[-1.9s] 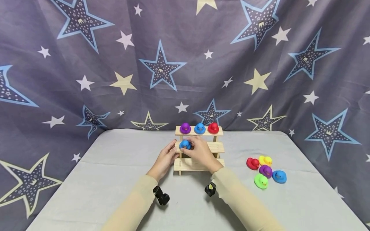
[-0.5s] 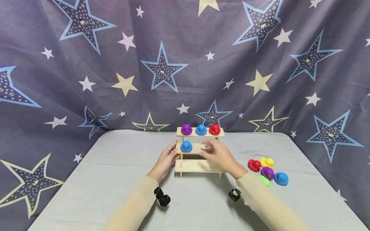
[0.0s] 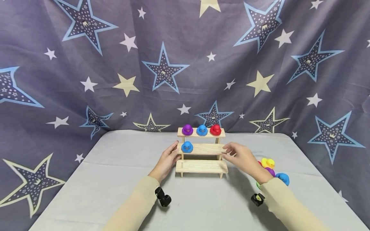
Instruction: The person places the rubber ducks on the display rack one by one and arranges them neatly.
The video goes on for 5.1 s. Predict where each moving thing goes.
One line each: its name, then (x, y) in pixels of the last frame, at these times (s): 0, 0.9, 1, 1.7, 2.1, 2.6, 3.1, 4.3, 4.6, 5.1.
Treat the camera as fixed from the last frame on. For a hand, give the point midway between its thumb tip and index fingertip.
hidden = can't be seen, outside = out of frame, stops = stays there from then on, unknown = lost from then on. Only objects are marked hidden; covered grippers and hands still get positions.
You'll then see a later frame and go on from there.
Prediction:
red rubber duck: (259, 164) (259, 164) (259, 164) (255, 166) (255, 165) (255, 166) (256, 163) (243, 152) (233, 150) (216, 147)
right hand: (218, 152) (240, 154) (242, 156) (247, 165) (248, 166) (248, 166) (248, 164) (236, 153) (226, 151) (209, 147)

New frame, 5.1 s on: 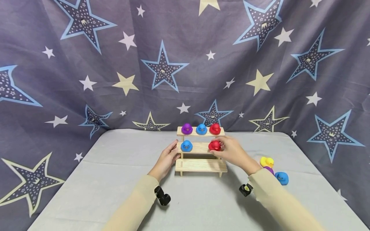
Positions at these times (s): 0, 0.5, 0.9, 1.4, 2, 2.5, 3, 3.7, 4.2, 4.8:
red rubber duck: (215, 146) (206, 144) (204, 145) (202, 145) stops
right hand: (208, 146) (199, 145) (197, 145) (195, 145) (195, 145) (197, 146) (206, 149) (229, 150) (242, 150) (254, 156)

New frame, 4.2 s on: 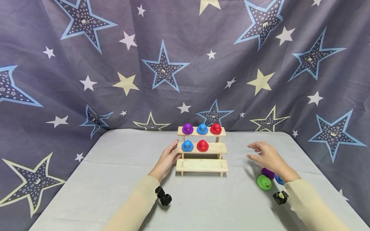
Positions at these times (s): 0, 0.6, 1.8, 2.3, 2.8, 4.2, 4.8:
yellow rubber duck: (269, 161) (269, 161) (268, 160) (268, 159) (268, 154) (234, 147) (220, 145)
right hand: (243, 150) (255, 155) (258, 160) (258, 159) (258, 155) (226, 147) (212, 144)

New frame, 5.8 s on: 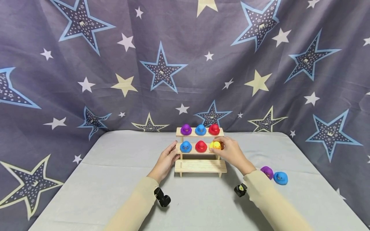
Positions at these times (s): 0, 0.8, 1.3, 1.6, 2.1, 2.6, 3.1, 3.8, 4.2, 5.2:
purple rubber duck: (267, 172) (267, 172) (267, 172) (267, 172) (267, 172) (267, 172) (266, 171) (267, 172) (266, 171) (260, 165)
right hand: (208, 145) (210, 147) (222, 150) (232, 152) (247, 156) (255, 163) (258, 172) (258, 174) (258, 174) (252, 166)

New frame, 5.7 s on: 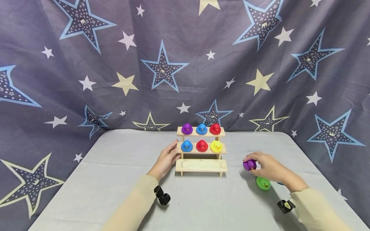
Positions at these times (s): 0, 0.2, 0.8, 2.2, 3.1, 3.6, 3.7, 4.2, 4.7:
purple rubber duck: (250, 165) (246, 166) (225, 168) (189, 165) stops
right hand: (242, 165) (238, 166) (218, 169) (184, 165) (182, 164) (184, 164) (187, 164) (202, 169) (217, 171)

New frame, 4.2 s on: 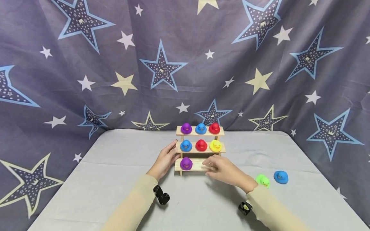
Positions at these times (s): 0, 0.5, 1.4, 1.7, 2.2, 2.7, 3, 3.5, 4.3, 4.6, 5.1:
green rubber duck: (263, 181) (263, 181) (263, 181) (263, 181) (261, 181) (262, 183) (262, 183) (262, 180) (255, 173) (246, 171) (230, 167)
right hand: (201, 169) (216, 170) (244, 174) (248, 178) (250, 180) (253, 183) (253, 183) (253, 180) (247, 173) (239, 171) (223, 166)

